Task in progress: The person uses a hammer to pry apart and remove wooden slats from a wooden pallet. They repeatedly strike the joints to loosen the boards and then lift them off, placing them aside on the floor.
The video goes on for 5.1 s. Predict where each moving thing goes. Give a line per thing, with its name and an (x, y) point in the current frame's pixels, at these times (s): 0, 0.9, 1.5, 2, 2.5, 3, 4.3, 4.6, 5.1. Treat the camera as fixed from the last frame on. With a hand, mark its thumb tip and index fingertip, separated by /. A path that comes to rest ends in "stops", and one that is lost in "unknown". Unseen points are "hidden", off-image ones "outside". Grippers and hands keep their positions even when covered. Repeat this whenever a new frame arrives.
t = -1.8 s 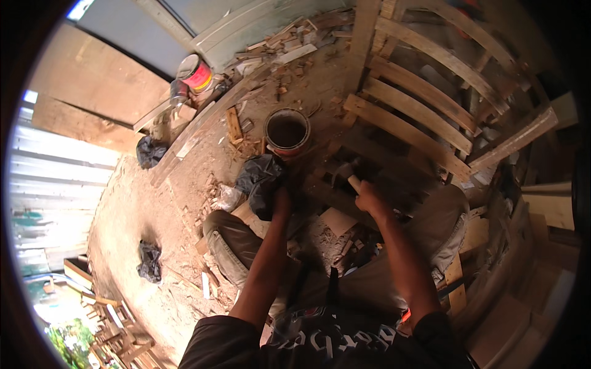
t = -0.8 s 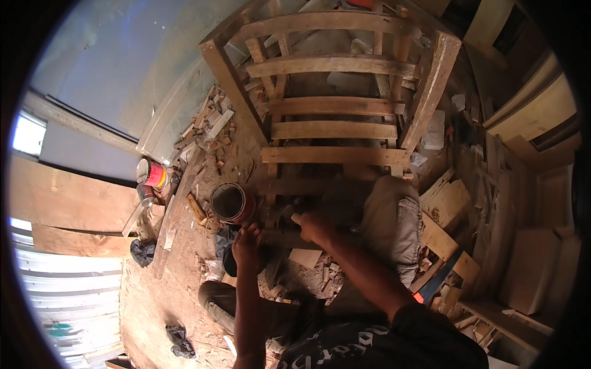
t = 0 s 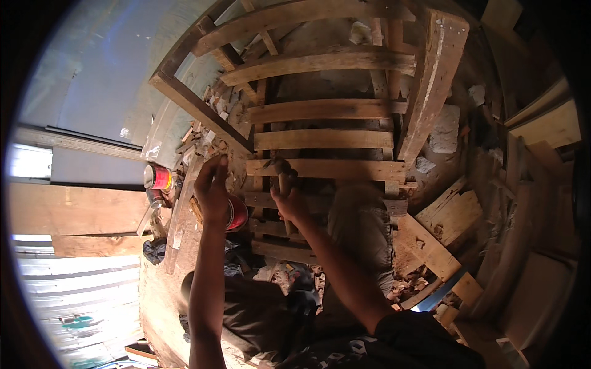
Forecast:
claw hammer with wooden handle: (284, 183) (348, 177) (381, 190) (379, 190) (380, 159) (394, 123) (399, 125) (394, 126) (409, 133)
small metal nail: hidden hidden (381, 103) (383, 106) (388, 113) (386, 113) hidden hidden hidden
left hand: (225, 161)/(224, 157) (320, 133)/(319, 128) (384, 102)/(381, 99) (381, 105)/(382, 101) (386, 112)/(386, 107) (386, 113)/(387, 109) (351, 90)/(343, 103) stops
right hand: (270, 189)/(284, 194) (339, 178)/(347, 176) (381, 193)/(373, 209) (375, 195)/(370, 209) (372, 174)/(376, 178) (384, 140)/(394, 142) (386, 137)/(393, 145) (384, 141)/(391, 147) (379, 136)/(382, 145)

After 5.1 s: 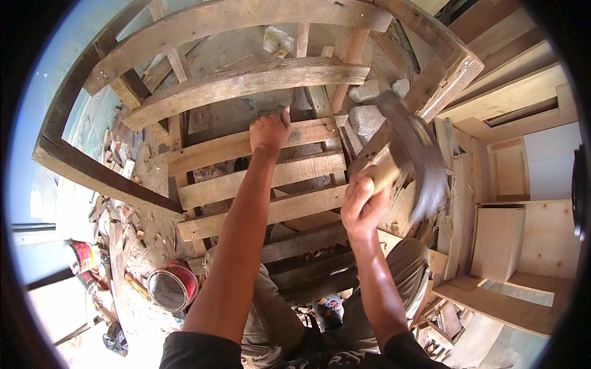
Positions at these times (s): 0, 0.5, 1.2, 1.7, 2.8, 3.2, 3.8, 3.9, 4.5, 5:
claw hammer with wooden handle: (390, 168) (403, 188) (397, 150) (410, 192) (357, 143) (346, 153) (188, 326) (203, 326) (204, 307) (203, 316)
left hand: (286, 113)/(275, 130) (288, 111)/(277, 128) (285, 110)/(275, 114) (285, 111)/(277, 113) (281, 113)/(276, 113) (260, 142)/(263, 134) (208, 339)/(213, 336) (221, 323)/(223, 323) (231, 303)/(218, 303) (224, 305)/(218, 307)
right hand: (360, 177)/(356, 182) (360, 176)/(357, 179) (373, 163)/(357, 176) (361, 176)/(356, 181) (340, 167)/(347, 171) (331, 174)/(340, 176) (204, 341)/(217, 340) (210, 336)/(221, 335) (210, 324)/(220, 323) (209, 331)/(218, 331)

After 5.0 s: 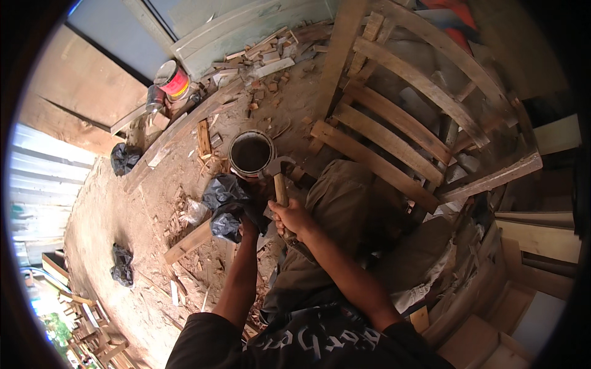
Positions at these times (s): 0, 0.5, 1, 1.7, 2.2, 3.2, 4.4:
claw hammer with wooden handle: (280, 186) (286, 184) (313, 155) (417, 199) (417, 205) (414, 204) (378, 106)
small metal nail: hidden hidden hidden (405, 153) (438, 145) (364, 88) hidden
left hand: (256, 213)/(247, 212) (253, 215)/(248, 211) (231, 186)/(229, 186) (407, 151)/(407, 146) (441, 144)/(436, 141) (362, 88)/(361, 85) (361, 97)/(363, 92)
right hand: (269, 201)/(275, 209) (273, 198)/(281, 204) (297, 171)/(299, 182) (404, 204)/(400, 212) (405, 208)/(401, 217) (400, 209)/(397, 218) (374, 116)/(380, 124)

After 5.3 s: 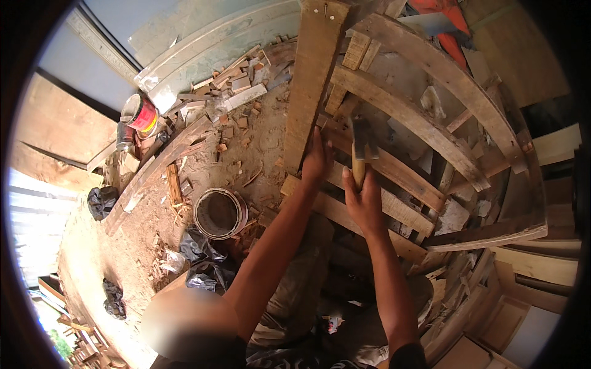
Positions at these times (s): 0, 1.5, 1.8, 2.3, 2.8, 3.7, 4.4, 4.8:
claw hammer with wooden handle: (358, 161) (403, 159) (363, 139) (364, 158) (405, 153) (412, 138) (375, 131) (338, 147)
left hand: (329, 144)/(318, 125) (328, 153)/(316, 133) (328, 153)/(316, 132) (321, 154)/(315, 138) (270, 84)/(291, 97) (271, 82)/(296, 90) (269, 84)/(293, 89) (266, 83)/(292, 88)
right hand: (347, 170)/(354, 168) (382, 168)/(361, 177) (365, 154)/(357, 170) (357, 174)/(344, 186) (387, 173)/(362, 167) (388, 147)/(362, 147) (376, 144)/(358, 164) (336, 161)/(337, 181)

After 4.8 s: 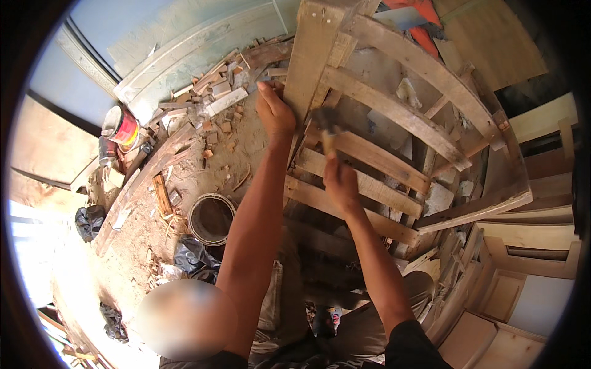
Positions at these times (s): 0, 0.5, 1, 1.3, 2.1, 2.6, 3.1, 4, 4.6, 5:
claw hammer with wooden handle: (329, 142) (347, 164) (355, 170) (328, 189) (256, 245) (245, 271) (288, 221) (415, 222) stops
small metal nail: hidden hidden hidden hidden hidden hidden (213, 219) (420, 173) (423, 177) (424, 178)
left hand: (259, 83)/(283, 87) (270, 93)/(282, 93) (207, 267)/(211, 273) (227, 275)/(223, 271) (237, 278)/(232, 276) (223, 283)/(220, 281) (215, 230)/(213, 220) (426, 175)/(423, 170) stops
right hand: (329, 155)/(330, 174) (347, 173)/(350, 185) (348, 183)/(358, 181) (318, 210)/(325, 220) (259, 263)/(265, 252) (252, 287)/(252, 268) (290, 239)/(300, 242) (408, 228)/(402, 242) (407, 231)/(403, 246) (407, 231)/(403, 247)

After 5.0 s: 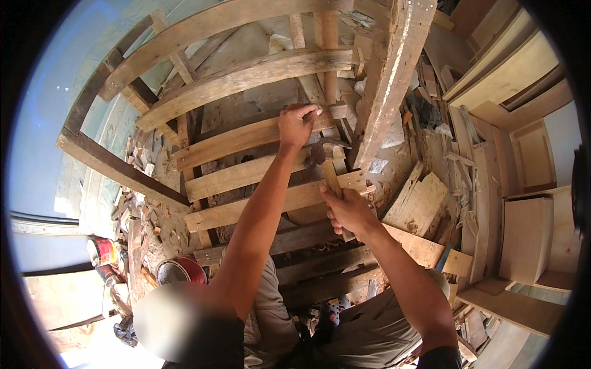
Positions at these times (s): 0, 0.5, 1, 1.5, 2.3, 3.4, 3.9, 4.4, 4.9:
claw hammer with wooden handle: (329, 172) (330, 171) (334, 122) (341, 127) (338, 124) (231, 237) (220, 317) (219, 310) (219, 310)
left hand: (320, 112)/(317, 108) (322, 113)/(319, 109) (320, 116)/(322, 110) (324, 116)/(324, 112) (310, 115)/(310, 109) (183, 272)/(183, 271) (234, 319)/(235, 318) (242, 308)/(239, 308) (220, 327)/(222, 323)
right hand: (323, 186)/(335, 206) (323, 190)/(336, 209) (329, 138)/(340, 151) (334, 140)/(343, 154) (330, 139)/(340, 146) (226, 261)/(245, 274) (225, 329)/(240, 329) (221, 322)/(233, 321) (220, 320)/(232, 320)

